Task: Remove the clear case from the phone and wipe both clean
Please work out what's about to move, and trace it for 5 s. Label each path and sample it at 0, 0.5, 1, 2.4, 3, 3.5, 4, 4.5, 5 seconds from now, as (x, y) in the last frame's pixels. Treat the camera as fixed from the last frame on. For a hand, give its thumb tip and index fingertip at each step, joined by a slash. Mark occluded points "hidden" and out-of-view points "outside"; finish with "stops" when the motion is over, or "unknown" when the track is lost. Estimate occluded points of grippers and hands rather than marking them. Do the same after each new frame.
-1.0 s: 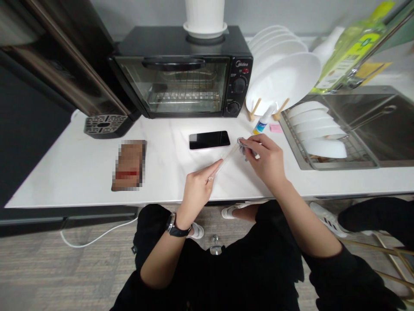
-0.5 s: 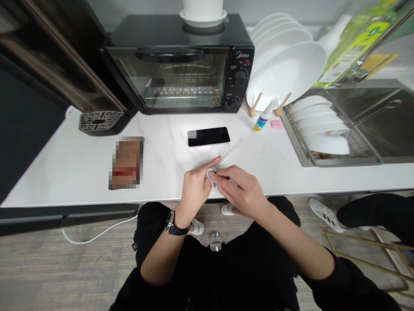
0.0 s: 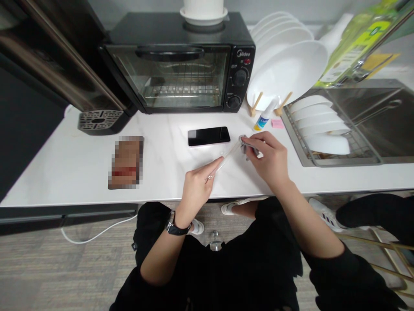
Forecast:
small gray cleaning cloth: (246, 144) (218, 166) (240, 150) (242, 146) (220, 166) (239, 149) (217, 169) (243, 144) (214, 172)
right hand: (247, 146)/(239, 142) (225, 175)/(212, 168) (244, 152)/(234, 147) (245, 149)/(235, 142) (229, 172)/(218, 164) (243, 153)/(234, 146) (225, 176)/(214, 168) (246, 147)/(237, 142) (223, 178)/(211, 171)

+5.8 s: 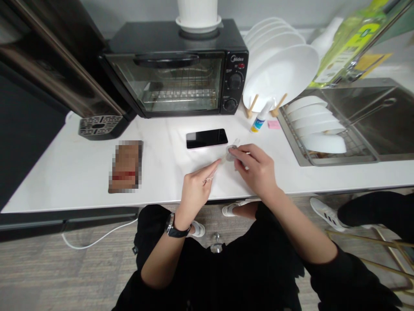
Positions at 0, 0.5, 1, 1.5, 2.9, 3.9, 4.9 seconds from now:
clear phone case: (222, 160) (222, 161) (222, 160) (223, 161) (221, 161) (222, 160) (218, 169)
small gray cleaning cloth: (232, 154) (222, 161) (235, 148) (212, 172) (224, 159) (217, 165) (237, 157)
left hand: (211, 174)/(222, 161) (211, 174)/(223, 163) (211, 174)/(222, 161) (209, 173)/(222, 169) (211, 173)/(221, 166) (210, 173)/(220, 171) (215, 172)/(213, 169)
right hand: (237, 158)/(227, 153) (229, 167)/(218, 162) (238, 152)/(229, 147) (220, 179)/(208, 172) (228, 166)/(218, 158) (223, 173)/(211, 165) (236, 160)/(226, 153)

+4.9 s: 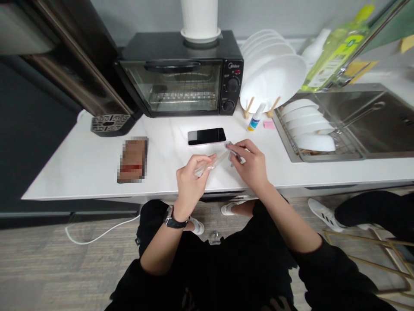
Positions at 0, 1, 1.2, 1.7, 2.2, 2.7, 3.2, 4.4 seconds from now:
clear phone case: (215, 161) (219, 151) (220, 152) stops
small gray cleaning cloth: (233, 151) (228, 152) (212, 157) (231, 152) (229, 153) (219, 162) (237, 152) (223, 160)
left hand: (212, 163)/(211, 161) (222, 150)/(224, 150) stops
right hand: (232, 154)/(223, 148) (231, 156)/(222, 147) (218, 167)/(207, 158) (236, 155)/(226, 146) (234, 158)/(224, 148) (226, 168)/(214, 159) (241, 154)/(233, 144) (226, 164)/(218, 155)

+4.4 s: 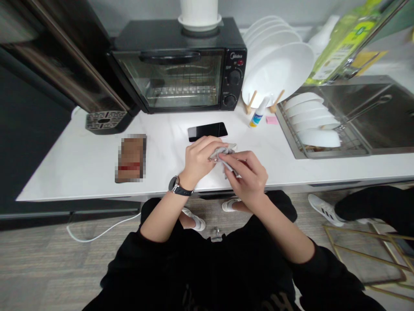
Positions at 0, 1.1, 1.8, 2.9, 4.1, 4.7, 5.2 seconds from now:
small gray cleaning cloth: (226, 158) (222, 160) (240, 152) (237, 153) (225, 159) (239, 152) (223, 159)
right hand: (229, 163)/(221, 153) (225, 168)/(215, 158) (244, 151)/(237, 142) (240, 154)/(233, 145) (228, 166)/(221, 156) (242, 154)/(237, 144) (228, 167)/(218, 157)

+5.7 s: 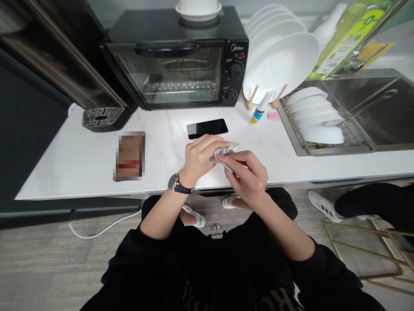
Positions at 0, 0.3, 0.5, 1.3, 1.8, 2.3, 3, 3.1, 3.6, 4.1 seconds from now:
clear phone case: (224, 149) (224, 152) (224, 152) (223, 152) (231, 154) (219, 153) stops
small gray cleaning cloth: (223, 156) (239, 149) (239, 149) (236, 150) (243, 157) (248, 147) (199, 164) (201, 163) (231, 143) (212, 155)
left hand: (226, 149)/(229, 147) (228, 147)/(229, 148) (227, 147)/(228, 148) (227, 149)/(229, 148) (234, 153)/(234, 149) (213, 160)/(215, 155) (204, 163)/(214, 162) (206, 162)/(213, 165) (213, 163)/(217, 159) (209, 162)/(212, 165)
right hand: (229, 164)/(218, 155) (242, 150)/(236, 140) (241, 152)/(234, 142) (239, 154)/(230, 145) (243, 157)/(235, 150) (248, 146)/(246, 141) (206, 176)/(192, 168) (211, 172)/(197, 163) (234, 153)/(222, 143) (220, 163)/(207, 154)

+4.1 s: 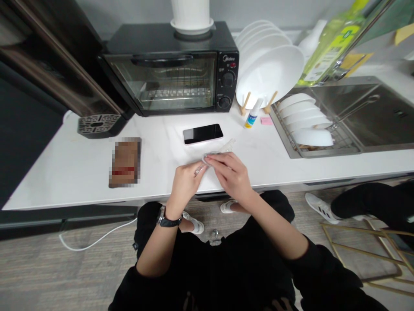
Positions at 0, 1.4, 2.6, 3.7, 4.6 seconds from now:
small gray cleaning cloth: (208, 159) (229, 143) (207, 159) (198, 165) (199, 165)
left hand: (205, 166)/(208, 169) (208, 166)/(213, 161) (204, 166)/(208, 168) stops
right hand: (215, 166)/(202, 159) (234, 151)/(221, 142) (216, 166)/(203, 156) (207, 177)/(193, 167) (210, 174)/(196, 161)

